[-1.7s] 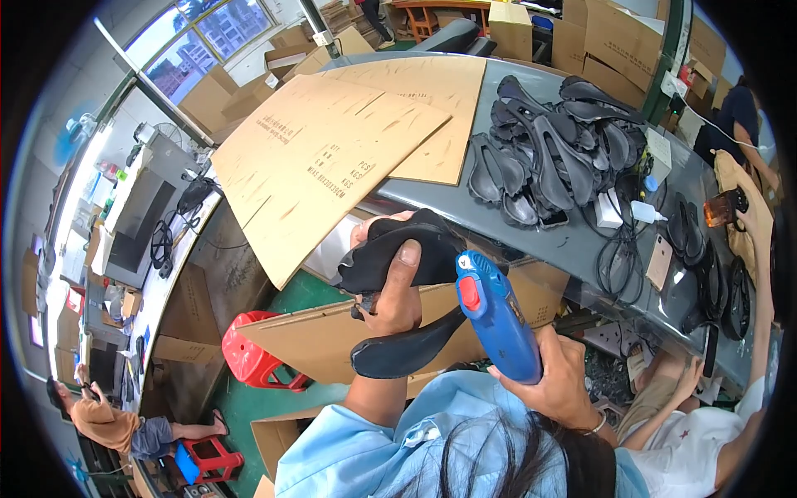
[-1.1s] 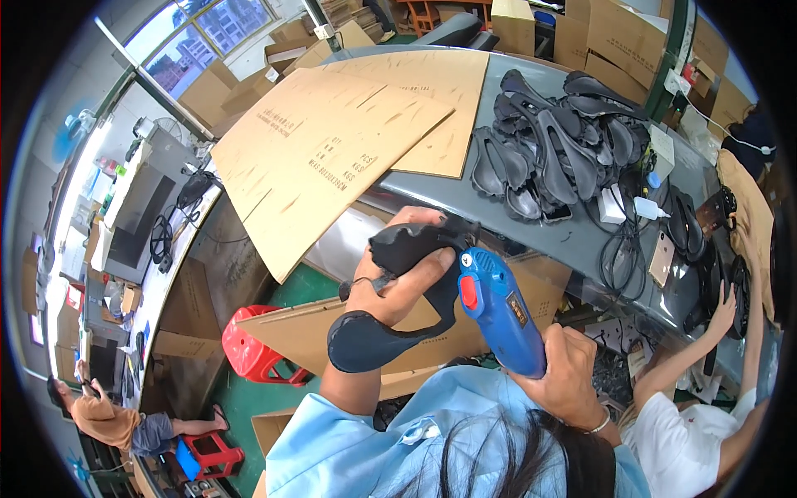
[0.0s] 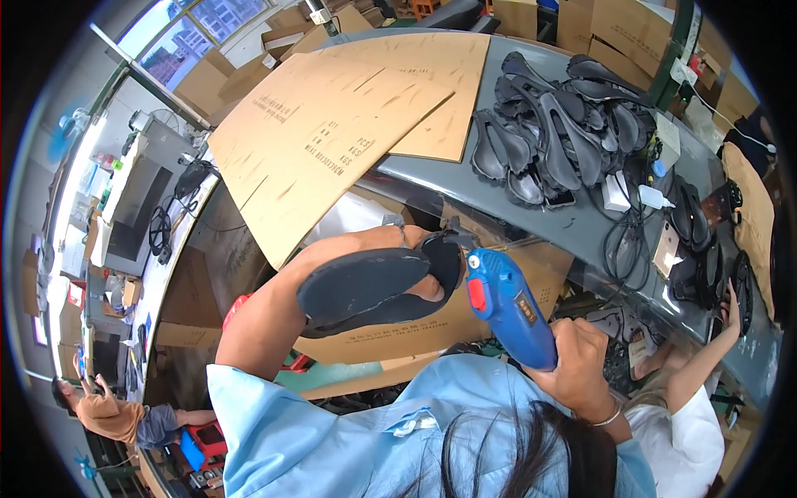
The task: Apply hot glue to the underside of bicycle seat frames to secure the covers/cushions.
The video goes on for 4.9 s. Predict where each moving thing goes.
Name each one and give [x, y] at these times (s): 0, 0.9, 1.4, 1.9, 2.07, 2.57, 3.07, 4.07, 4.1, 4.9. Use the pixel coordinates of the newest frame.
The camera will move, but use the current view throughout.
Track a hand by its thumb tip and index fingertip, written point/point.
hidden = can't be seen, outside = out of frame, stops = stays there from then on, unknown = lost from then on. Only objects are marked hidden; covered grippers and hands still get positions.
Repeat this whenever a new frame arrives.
blue electric cutter with red switch: [511, 309] [551, 233] [509, 318] [543, 295] [535, 299] [517, 308] [516, 309] [523, 335] [527, 340] [623, 333]
black bicycle saddle: [380, 284] [451, 278] [359, 208] [409, 210] [407, 209] [379, 216] [374, 197] [476, 176] [506, 179] [684, 208]
left hand: [463, 311]/[468, 283] [496, 323]/[499, 275] [372, 213]/[423, 181] [411, 240]/[428, 212] [411, 247]/[429, 215] [407, 264]/[412, 219] [412, 246]/[430, 211] [479, 198]/[470, 186] [501, 193]/[493, 181] [674, 189]/[667, 195]
right hand: [524, 358]/[552, 341] [516, 303]/[536, 256] [523, 380]/[531, 346] [530, 356]/[565, 331] [521, 357]/[560, 338] [520, 364]/[551, 347] [523, 362]/[556, 344] [532, 384]/[559, 358] [534, 386]/[561, 358] [607, 364]/[622, 356]

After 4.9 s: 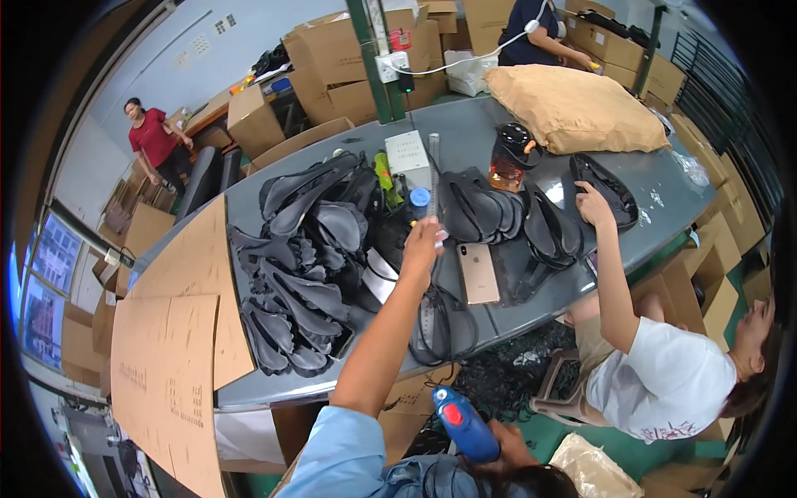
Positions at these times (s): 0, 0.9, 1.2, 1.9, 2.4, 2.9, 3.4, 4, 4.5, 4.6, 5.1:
blue electric cutter with red switch: [464, 425] [414, 432] [417, 417] [325, 392] [332, 413] [327, 497] outside [293, 462] [283, 453] [272, 455] outside
black bicycle saddle: [269, 334] [276, 322] [218, 317] [312, 446] [310, 484] [227, 486] [239, 489] outside outside outside outside
left hand: [432, 217]/[436, 221] [274, 337]/[258, 341] [232, 343]/[223, 339] [372, 478]/[386, 484] [270, 491]/[264, 476] outside/[220, 490] outside/[233, 496] outside/[275, 493] outside outside/[293, 493] outside
right hand: [463, 467]/[482, 439] [424, 473]/[434, 442] [425, 461]/[430, 434] [338, 443]/[347, 416] [355, 465]/[358, 432] outside outside outside/[330, 481] outside/[303, 461] outside/[299, 463] outside

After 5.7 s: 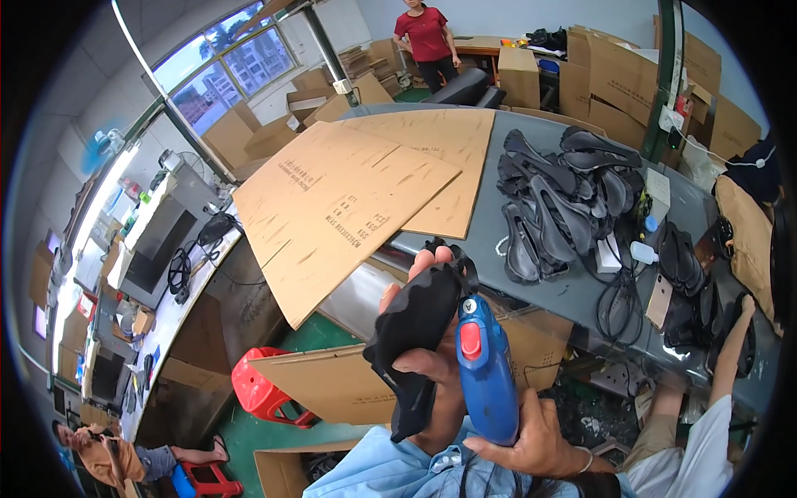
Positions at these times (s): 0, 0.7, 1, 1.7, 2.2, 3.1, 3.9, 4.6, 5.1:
blue electric cutter with red switch: [486, 370] [495, 358] [497, 360] [504, 369] [507, 379] [499, 381] [507, 359] [499, 371] [503, 374]
black bicycle saddle: [417, 330] [385, 323] [378, 321] [364, 317] [361, 275] [423, 314] [450, 336] [412, 366] [371, 368]
left hand: [396, 373]/[387, 276] [378, 305]/[401, 257] [413, 299]/[412, 247] [453, 317]/[455, 281] [448, 338]/[469, 311] [497, 358]/[507, 332] [489, 390]/[517, 336] [434, 330]/[415, 281] [435, 340]/[447, 303]
right hand: [462, 461]/[502, 410] [484, 434]/[526, 399] [492, 431]/[530, 397] [503, 432]/[541, 407] [515, 436]/[549, 409] [498, 448]/[534, 415] [498, 418]/[527, 385] [499, 434]/[528, 402] [519, 427]/[537, 400]

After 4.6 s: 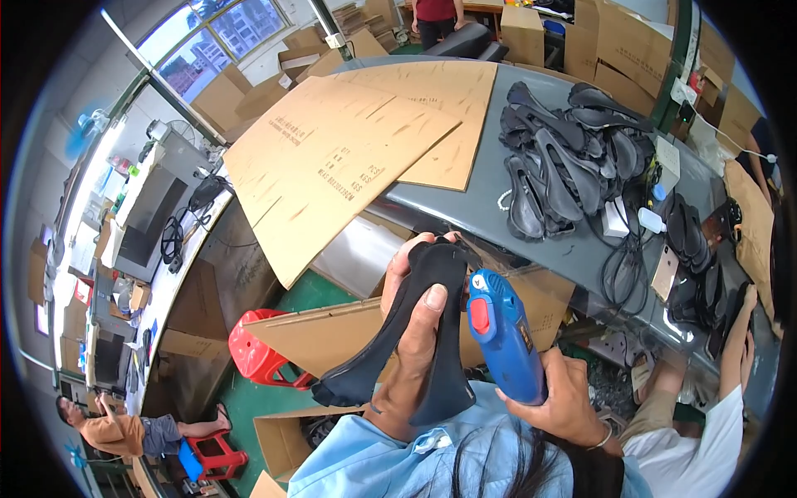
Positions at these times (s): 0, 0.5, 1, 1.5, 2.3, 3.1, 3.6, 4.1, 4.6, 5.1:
blue electric cutter with red switch: [506, 335] [509, 338] [503, 349] [494, 343] [492, 334] [493, 330] [490, 332] [493, 335] [518, 308] [563, 248]
black bicycle saddle: [411, 330] [372, 333] [323, 289] [356, 281] [351, 310] [368, 319] [369, 321] [377, 312] [412, 339] [485, 285]
left hand: [437, 289]/[415, 232] [438, 300]/[451, 257] [438, 313]/[461, 284] [463, 311]/[480, 270] [377, 260]/[370, 227] [424, 275]/[422, 250] [441, 292]/[454, 268] [435, 319]/[445, 307] [448, 360]/[461, 339] [483, 337]/[478, 295]
right hand: [503, 405]/[535, 371] [525, 398]/[545, 369] [530, 399]/[548, 376] [506, 403]/[530, 379] [502, 394]/[528, 370] [507, 394]/[533, 367] [505, 396]/[531, 369] [518, 390]/[537, 366] [508, 381]/[541, 345] [523, 315]/[545, 274]

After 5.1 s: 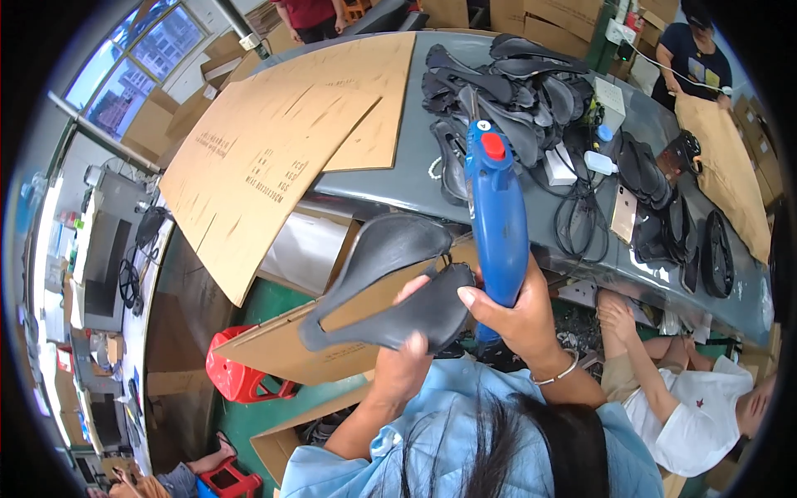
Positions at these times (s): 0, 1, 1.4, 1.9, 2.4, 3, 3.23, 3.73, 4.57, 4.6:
blue electric cutter with red switch: [497, 214] [428, 326] [436, 319] [492, 308] [516, 291] [549, 223] [558, 201] [539, 211] [438, 306] [438, 307]
black bicycle saddle: [392, 284] [241, 268] [330, 236] [398, 153] stops
black bicycle saddle: [450, 162] [450, 162] [450, 162] [450, 162] [456, 153] [455, 158] [477, 212] [438, 270] [349, 214] [350, 216]
left hand: [424, 327]/[415, 280] [316, 291]/[318, 274] [347, 267]/[326, 252] [377, 167]/[358, 159] [453, 148]/[444, 152] [402, 185]/[415, 175] [441, 253]/[465, 254] [405, 250]/[412, 229] [358, 276]/[347, 237] [361, 278]/[349, 238]
right hand: [463, 296]/[481, 246] [460, 377]/[475, 350] [453, 371]/[477, 346] [486, 361]/[514, 336] [507, 340]/[533, 316] [510, 272]/[535, 254] [513, 251]/[542, 233] [513, 283]/[543, 254] [443, 369]/[478, 344] [443, 368]/[477, 344]

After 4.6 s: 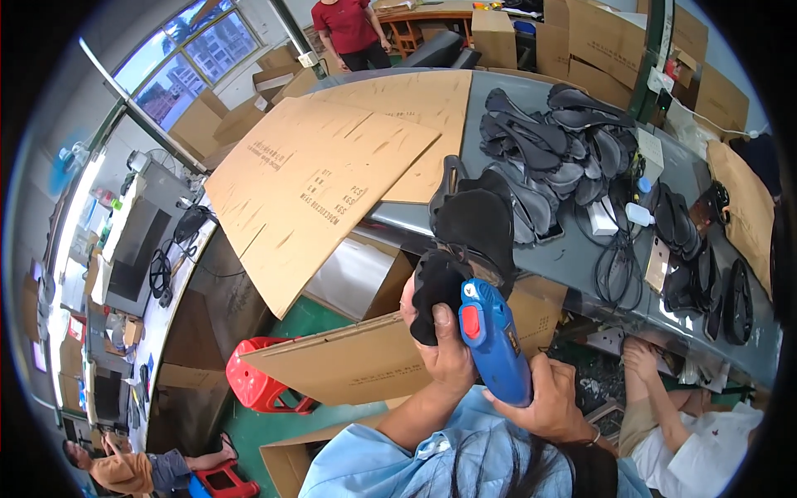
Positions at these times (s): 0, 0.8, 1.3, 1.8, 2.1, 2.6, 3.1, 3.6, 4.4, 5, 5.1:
blue electric cutter with red switch: [494, 342] [587, 254] [579, 249] [500, 340] [495, 341] [499, 343] [504, 350] [506, 356] [501, 368] [511, 362] [531, 338]
black bicycle saddle: [463, 255] [539, 342] [531, 341] [374, 337] [372, 324] [359, 325] [359, 339] [347, 300] [418, 312] [430, 318] [433, 317]
left hand: [436, 309]/[424, 271] [459, 344]/[462, 316] [499, 339]/[530, 303] [369, 310]/[406, 252] [373, 312]/[406, 252] [406, 297]/[398, 249] [429, 296]/[414, 263] [451, 318]/[462, 288] [491, 323]/[487, 307] [484, 357]/[493, 334] [482, 366]/[487, 344]
right hand: [492, 398]/[526, 378] [549, 319]/[567, 294] [557, 332]/[562, 283] [496, 400]/[536, 379] [493, 407]/[534, 378] [507, 399]/[543, 380] [506, 413]/[539, 383] [521, 407]/[550, 390] [497, 441]/[535, 403] [511, 430]/[545, 392] [520, 404]/[555, 374]

